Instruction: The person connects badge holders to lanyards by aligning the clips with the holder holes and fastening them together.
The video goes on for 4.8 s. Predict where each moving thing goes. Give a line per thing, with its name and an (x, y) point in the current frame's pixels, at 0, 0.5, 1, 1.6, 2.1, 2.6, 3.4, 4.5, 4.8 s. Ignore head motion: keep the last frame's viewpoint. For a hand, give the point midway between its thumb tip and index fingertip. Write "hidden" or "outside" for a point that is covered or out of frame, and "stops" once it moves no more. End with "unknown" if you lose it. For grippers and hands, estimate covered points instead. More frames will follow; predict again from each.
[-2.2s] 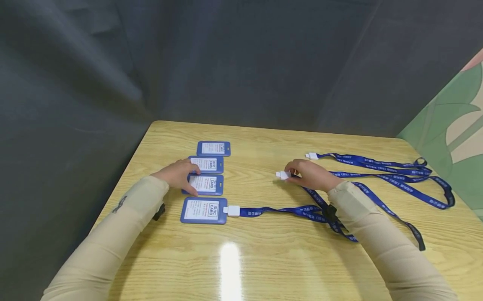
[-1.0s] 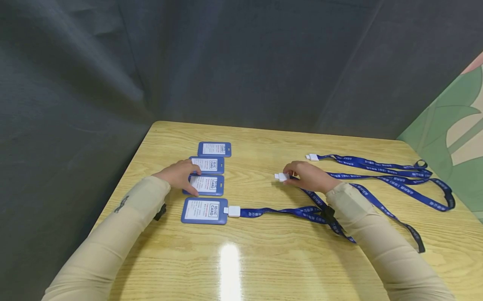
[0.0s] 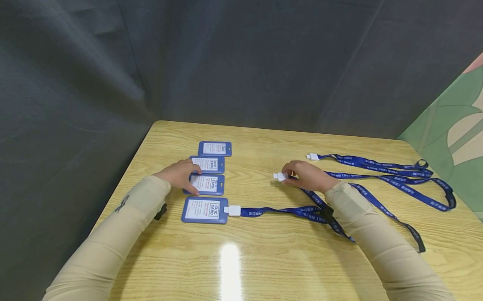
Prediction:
blue lanyard with white clip: (364, 192) (363, 192) (361, 192) (357, 192) (353, 191) (350, 191) (348, 191) (343, 189) (342, 189)
right hand: (288, 179) (286, 180) (284, 180) (279, 181) (276, 181) (272, 182) (271, 183) (266, 184) (265, 184)

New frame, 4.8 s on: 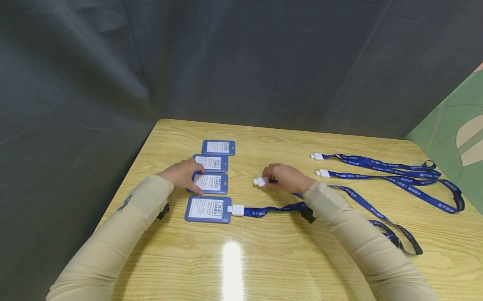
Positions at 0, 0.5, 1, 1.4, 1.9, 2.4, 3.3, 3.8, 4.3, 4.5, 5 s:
blue lanyard with white clip: (347, 190) (345, 190) (344, 189) (342, 189) (340, 190) (337, 191) (333, 191) (330, 191) stops
right hand: (268, 184) (267, 185) (265, 185) (263, 185) (260, 185) (257, 184) (253, 184) (251, 183) stops

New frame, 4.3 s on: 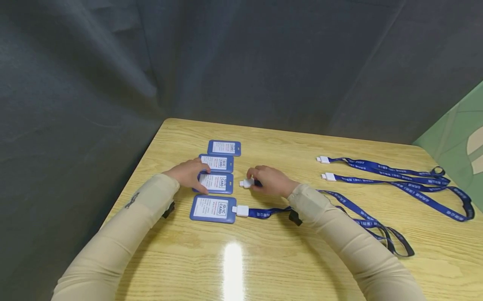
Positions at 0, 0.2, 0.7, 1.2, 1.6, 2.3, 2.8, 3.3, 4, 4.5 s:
blue lanyard with white clip: (335, 194) (334, 194) (333, 195) (331, 195) (330, 195) (329, 194) (328, 195) (327, 195) (327, 196) (324, 194)
right hand: (255, 184) (254, 185) (253, 184) (251, 185) (248, 185) (247, 186) (246, 186) (245, 188) (248, 183) (318, 158)

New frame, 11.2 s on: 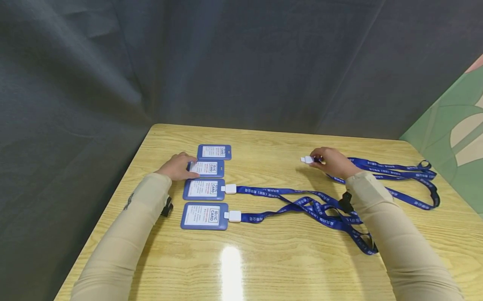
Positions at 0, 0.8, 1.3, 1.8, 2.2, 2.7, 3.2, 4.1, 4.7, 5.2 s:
blue lanyard with white clip: (382, 177) (379, 177) (379, 177) (378, 177) (377, 177) (376, 176) (373, 176) (370, 176) (368, 175) (365, 175)
right hand: (316, 162) (314, 163) (313, 163) (312, 163) (312, 163) (310, 163) (309, 163) (306, 164) (303, 164) (300, 164)

